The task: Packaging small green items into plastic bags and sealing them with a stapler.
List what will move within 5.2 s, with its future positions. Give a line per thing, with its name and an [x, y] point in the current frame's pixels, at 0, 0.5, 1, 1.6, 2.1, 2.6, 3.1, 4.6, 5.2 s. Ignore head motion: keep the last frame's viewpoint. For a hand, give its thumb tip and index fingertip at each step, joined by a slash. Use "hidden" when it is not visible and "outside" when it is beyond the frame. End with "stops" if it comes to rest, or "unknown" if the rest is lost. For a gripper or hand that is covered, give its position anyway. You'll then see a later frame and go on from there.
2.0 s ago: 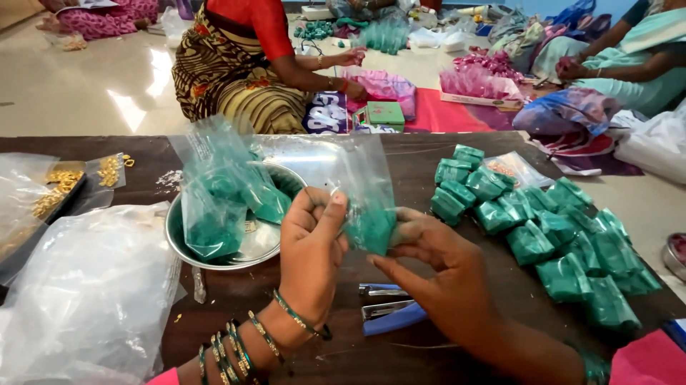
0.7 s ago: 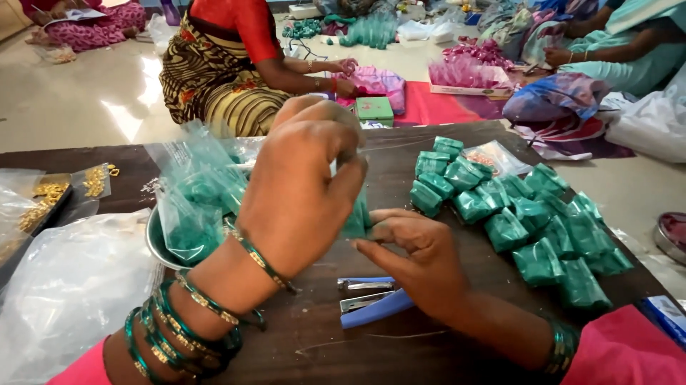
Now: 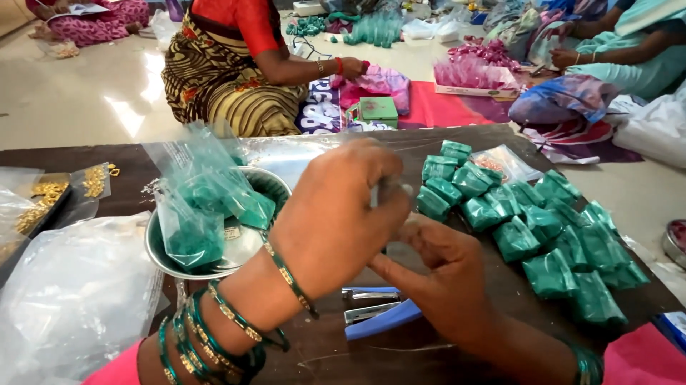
small clear plastic bag of green items: [382, 203] [401, 191] [386, 206] [398, 214] [407, 224] [397, 221] [402, 222] [379, 240] [393, 227]
left hand: [404, 194]/[386, 185] [376, 214]/[342, 175] [385, 250]/[365, 223] [376, 251]/[373, 202] [385, 259]/[382, 211] [372, 248]/[373, 216] [376, 252]/[377, 222] [394, 259]/[369, 232] [386, 260]/[374, 225]
right hand: [373, 263]/[375, 231] [417, 213]/[419, 200] [407, 233]/[404, 216] [416, 230]/[415, 211] [433, 222]/[435, 203] [448, 202]/[446, 213] [482, 180]/[466, 190] [372, 206]/[375, 205] [386, 187]/[388, 182]

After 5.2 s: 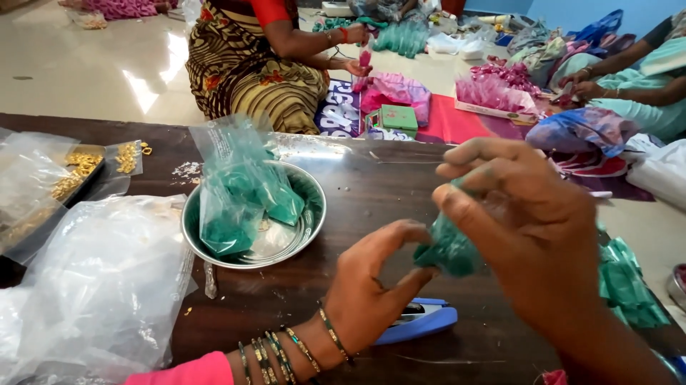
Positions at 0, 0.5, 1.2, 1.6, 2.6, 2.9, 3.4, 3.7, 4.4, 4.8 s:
small clear plastic bag of green items: [448, 240] [427, 238] [428, 242] [423, 248] [420, 233] [415, 236] [417, 233] [420, 232] [420, 234] [420, 240]
left hand: [432, 271]/[425, 235] [433, 267]/[401, 259] [418, 263]/[405, 245] [405, 278]/[397, 242] [407, 252]/[404, 219] [409, 258]/[406, 233] [413, 258]/[391, 222] [419, 260]/[401, 242] [416, 254]/[424, 208] [409, 271]/[408, 233]
right hand: [450, 200]/[452, 194] [448, 205]/[444, 198] [448, 244]/[447, 222] [489, 264]/[503, 229] [429, 254]/[424, 241] [430, 254]/[437, 232] [424, 270]/[421, 237] [434, 254]/[443, 242] [436, 255]/[432, 230] [448, 240]/[449, 231]

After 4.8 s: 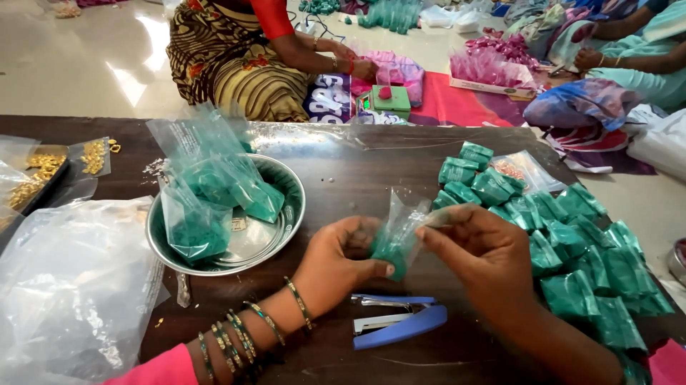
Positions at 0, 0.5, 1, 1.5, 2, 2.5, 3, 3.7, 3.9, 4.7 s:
small clear plastic bag of green items: [399, 237] [399, 240] [407, 247] [402, 254] [408, 233] [395, 231] [392, 234] [385, 229] [386, 230] [387, 235]
left hand: [389, 271]/[387, 230] [378, 269]/[378, 232] [381, 268]/[379, 245] [376, 270]/[377, 246] [391, 269]/[385, 241] [388, 255]/[386, 231] [389, 257]/[391, 232] [381, 250]/[383, 219] [380, 249]/[383, 223] [387, 259]/[388, 224]
right hand: [428, 237]/[429, 228] [433, 246]/[449, 213] [438, 234]/[451, 225] [425, 247]/[447, 240] [507, 178]/[503, 173] [401, 274]/[396, 251] [413, 248]/[412, 245] [407, 265]/[410, 227] [407, 272]/[405, 236] [408, 254]/[408, 240]

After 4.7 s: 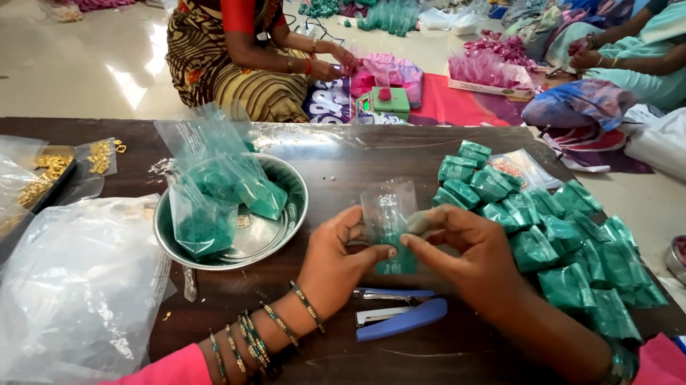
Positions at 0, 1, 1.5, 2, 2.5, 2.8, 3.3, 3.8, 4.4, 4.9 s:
small clear plastic bag of green items: [390, 228] [397, 224] [409, 223] [414, 232] [415, 231] [413, 230] [414, 231] [415, 230] [420, 232] [415, 227]
left hand: [390, 252]/[391, 218] [389, 260]/[375, 238] [388, 258]/[382, 244] [391, 261]/[385, 243] [390, 258]/[390, 241] [386, 256]/[384, 239] [407, 263]/[387, 238] [389, 254]/[383, 236] [397, 249]/[394, 249] [392, 241]/[391, 240]
right hand: [411, 246]/[411, 233] [417, 233]/[427, 213] [400, 266]/[393, 242] [398, 265]/[395, 254] [398, 266]/[397, 256] [398, 269]/[396, 254] [405, 267]/[394, 251] [401, 269]/[400, 258] [402, 270]/[397, 259] [395, 273]/[381, 254]

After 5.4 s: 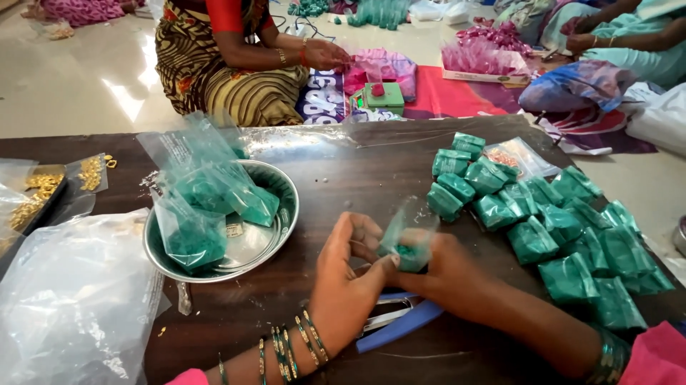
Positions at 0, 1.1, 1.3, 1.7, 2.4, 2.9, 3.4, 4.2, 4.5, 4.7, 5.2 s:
small clear plastic bag of green items: [407, 237] [387, 230] [389, 228] [394, 224] [386, 239] [371, 225] [371, 221] [397, 250] [387, 239] [375, 229] [395, 247]
left hand: [396, 262]/[382, 238] [375, 235]/[372, 239] [380, 241]/[373, 233] [388, 252]/[380, 232] [385, 244]/[393, 239] [367, 230]/[374, 230] [364, 222]/[372, 218] [390, 250]/[398, 254] [381, 240]/[387, 249] [367, 229]/[378, 230] [386, 246]/[395, 250]
right hand: [387, 273]/[382, 259] [394, 258]/[383, 243] [400, 246]/[392, 238] [415, 225]/[405, 222] [411, 239]/[402, 233] [400, 262]/[399, 243] [400, 262]/[400, 242] [420, 248]/[426, 237] [414, 256]/[421, 229] [397, 265]/[396, 245] [416, 252]/[417, 242]

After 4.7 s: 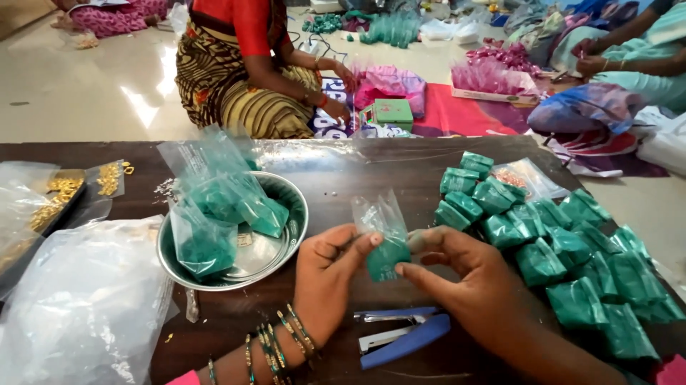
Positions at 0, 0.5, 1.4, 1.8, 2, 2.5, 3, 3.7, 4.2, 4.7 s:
small clear plastic bag of green items: [383, 237] [402, 256] [406, 243] [410, 241] [407, 244] [404, 244] [403, 248] [403, 249] [400, 248] [403, 243]
left hand: [374, 238]/[386, 239] [393, 255]/[402, 259] [390, 251]/[386, 236] [396, 261]/[389, 237] [396, 264]/[388, 241] [392, 259]/[390, 243] [398, 261]/[395, 247] [397, 264]/[396, 260] [391, 258]/[386, 251] [377, 238]/[380, 218]
right hand: [404, 274]/[403, 254] [422, 262]/[423, 251] [429, 243]/[429, 234] [429, 240]/[434, 236] [427, 241]/[429, 237] [419, 245]/[425, 239] [418, 247]/[425, 249] [418, 243]/[428, 247] [414, 265]/[412, 265] [418, 260]/[421, 249]

